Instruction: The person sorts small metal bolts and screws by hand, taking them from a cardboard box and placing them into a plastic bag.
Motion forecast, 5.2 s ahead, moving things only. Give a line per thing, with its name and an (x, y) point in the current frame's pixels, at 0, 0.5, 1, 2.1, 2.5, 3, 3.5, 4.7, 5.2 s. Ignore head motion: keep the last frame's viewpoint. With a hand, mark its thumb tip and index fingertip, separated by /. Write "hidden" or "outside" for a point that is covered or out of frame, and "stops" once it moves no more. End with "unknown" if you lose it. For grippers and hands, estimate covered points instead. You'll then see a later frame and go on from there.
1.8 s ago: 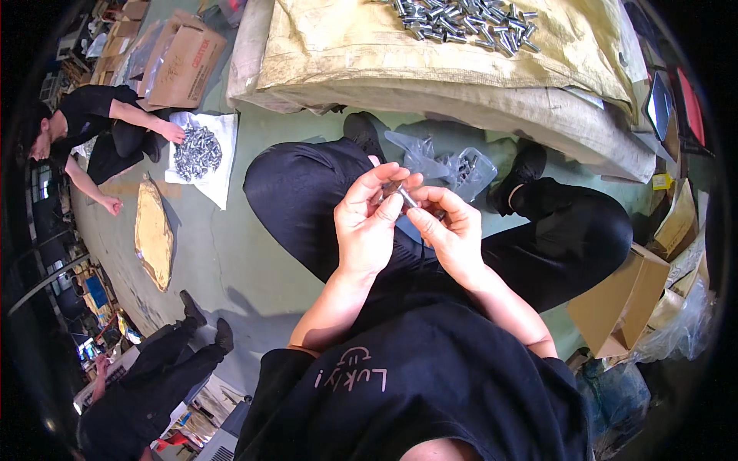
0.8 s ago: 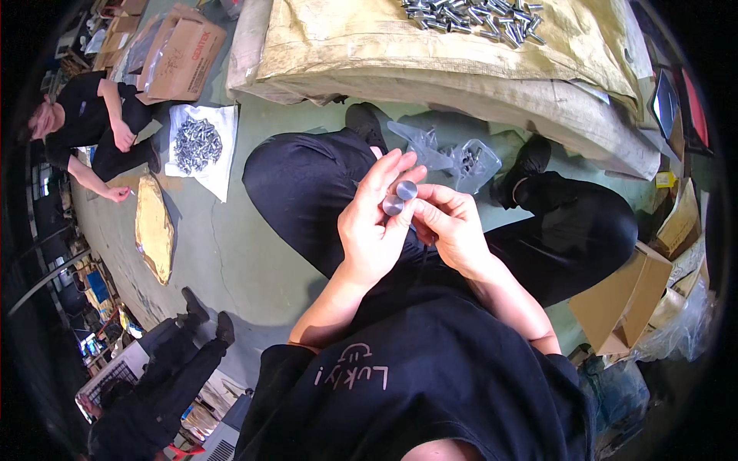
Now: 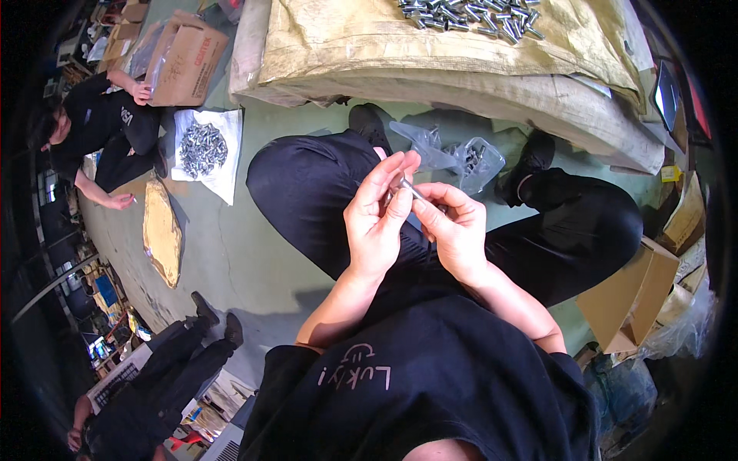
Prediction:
silver flat-head bolt: (389, 198) (398, 195) (389, 220) hidden hidden hidden hidden hidden hidden
silver flat-head bolt: (411, 189) (416, 181) (423, 179) (416, 191) (416, 186) (404, 208) (417, 223) (409, 220) (410, 223)
left hand: (406, 190)/(396, 152) (406, 199)/(401, 161) (401, 194)/(402, 157) (406, 199)/(404, 173) (404, 193)/(401, 172) (402, 192)/(405, 177) (419, 209)/(418, 171) (407, 211)/(406, 182) (409, 213)/(405, 180)
right hand: (417, 203)/(412, 188) (422, 197)/(422, 183) (431, 195)/(433, 178) (426, 205)/(427, 184) (447, 186)/(427, 174) (450, 173)/(426, 156) (438, 176)/(424, 175) (441, 197)/(432, 187) (434, 210)/(441, 185)

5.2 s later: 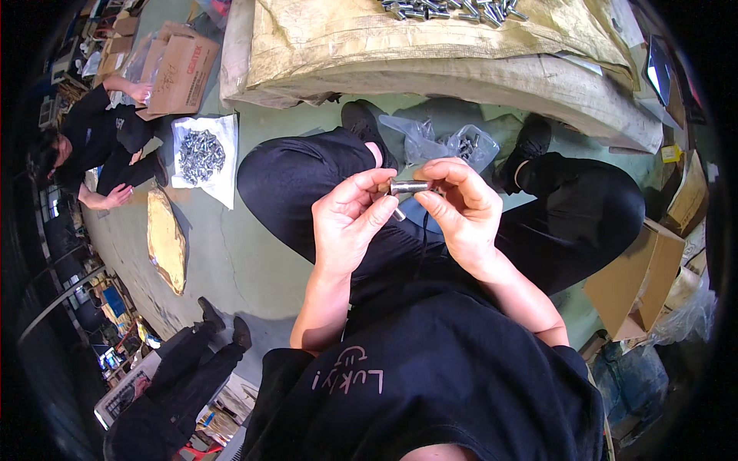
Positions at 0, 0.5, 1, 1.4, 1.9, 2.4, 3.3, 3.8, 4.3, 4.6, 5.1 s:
silver flat-head bolt: (407, 187) (404, 186) (404, 185) (404, 184) (262, 189) (245, 218) (391, 190) (386, 194) (366, 202) (376, 191) (379, 194)
left hand: (395, 203)/(390, 170) (394, 200)/(388, 175) (394, 199)/(388, 171) (389, 198)/(383, 171) (255, 193)/(256, 189) (230, 220)/(234, 209) (374, 192)/(371, 161) (370, 199)/(353, 161) (345, 179)/(337, 145) (350, 183)/(353, 166) (361, 198)/(360, 178)
right hand: (420, 198)/(425, 172) (421, 190)/(416, 169) (423, 192)/(420, 170) (423, 192)/(417, 169) (429, 170)/(420, 160) (379, 193)/(370, 186) (399, 207)/(394, 181) (395, 208)/(389, 185) (376, 214)/(375, 207) (385, 206)/(386, 195) (391, 207)/(393, 189)

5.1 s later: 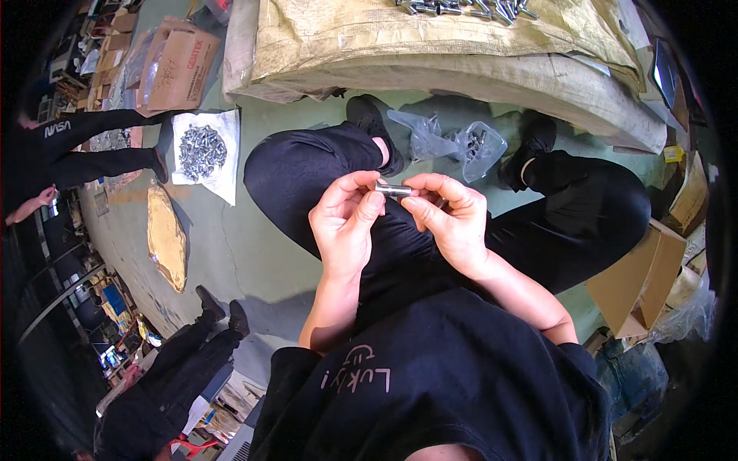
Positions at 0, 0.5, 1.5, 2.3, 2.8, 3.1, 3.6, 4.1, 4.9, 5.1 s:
silver flat-head bolt: (393, 190) (326, 186) hidden hidden hidden hidden hidden hidden hidden hidden
silver flat-head bolt: hidden hidden (418, 167) (421, 175) (416, 179) (415, 180) (406, 182) (415, 176) (422, 166) (422, 165)
left hand: (375, 194)/(374, 173) (308, 190)/(307, 168) (270, 198)/(258, 175) (415, 181)/(405, 160) (412, 188)/(399, 169) (412, 190)/(398, 171) (407, 189)/(396, 174) (411, 182)/(406, 174) (418, 169)/(411, 160) (415, 169)/(414, 161)
right hand: (406, 203)/(407, 185) (413, 189)/(412, 167) (419, 172)/(407, 126) (436, 186)/(426, 164) (431, 187)/(420, 169) (430, 188)/(420, 170) (424, 171)/(410, 168) (428, 175)/(419, 172) (436, 161)/(427, 157) (435, 165)/(424, 160)

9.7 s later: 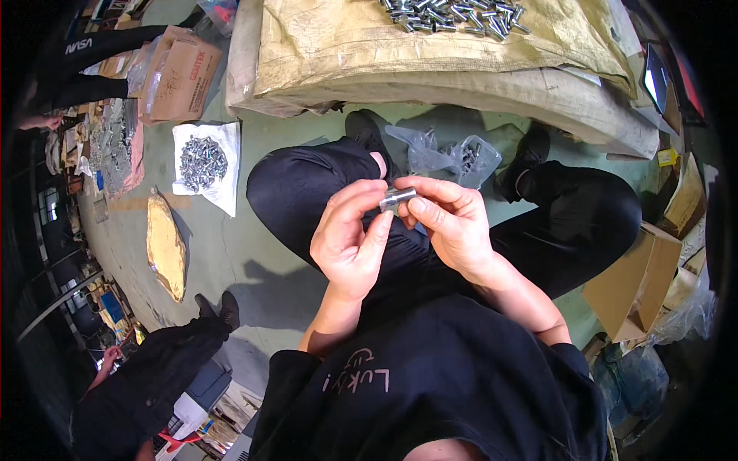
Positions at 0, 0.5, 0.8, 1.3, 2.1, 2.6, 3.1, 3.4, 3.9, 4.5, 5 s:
silver flat-head bolt: (398, 198) (395, 198) (398, 199) (424, 184) hidden hidden hidden hidden hidden hidden hidden
left hand: (395, 212)/(378, 186) (383, 210)/(368, 186) (389, 213)/(372, 188) (405, 201)/(390, 165) (416, 149)/(409, 125) (450, 41)/(420, 1) (455, 35)/(437, 12) (454, 37)/(436, 15) (453, 38)/(442, 14) (446, 15)/(442, 6) outside
right hand: (415, 203)/(403, 181) (412, 206)/(400, 182) (413, 205)/(402, 181) (438, 189)/(429, 176) (504, 135)/(505, 118) (498, 149)/(496, 142) (483, 159)/(480, 151) (473, 163)/(470, 147) (474, 172)/(465, 153) (473, 152)/(464, 139) (471, 156)/(461, 139)

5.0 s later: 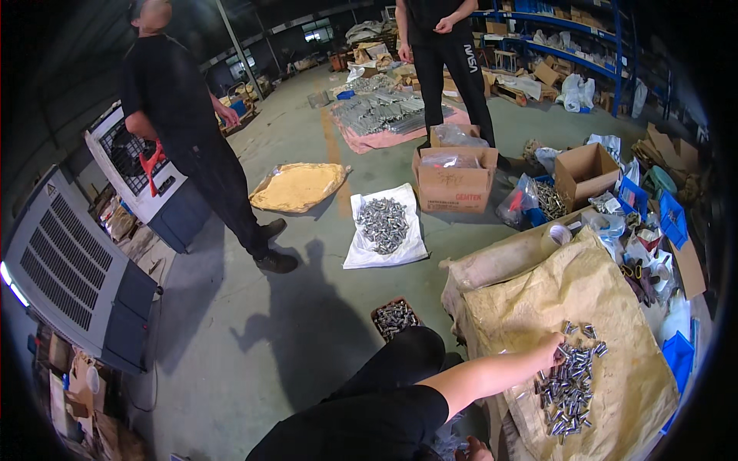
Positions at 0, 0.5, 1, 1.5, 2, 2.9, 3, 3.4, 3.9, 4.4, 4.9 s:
handful of silver bolts: (559, 354) (566, 347) (553, 364) (456, 442) outside (443, 441) (441, 441) (443, 440) (443, 441) (442, 437) (431, 431)
silver flat-head bolt: hidden hidden hidden hidden hidden (466, 450) (466, 450) (464, 458) outside hidden hidden
left hand: (563, 339)/(564, 340) (569, 328)/(574, 338) (567, 343)/(567, 358) (482, 437)/(468, 446) outside (457, 431)/(458, 440) (456, 429)/(458, 439) (455, 433)/(457, 437) (451, 442)/(457, 440) (450, 443)/(455, 440) (448, 423)/(457, 427)
right hand: (461, 451)/(470, 441) (462, 451)/(473, 439) (463, 448)/(474, 440) (487, 432)/(486, 424) (488, 448)/(485, 447) (466, 454)/(484, 444) (468, 454)/(482, 443) (450, 451)/(464, 443) (447, 451)/(466, 446) (466, 453)/(464, 448) (466, 451)/(463, 444)

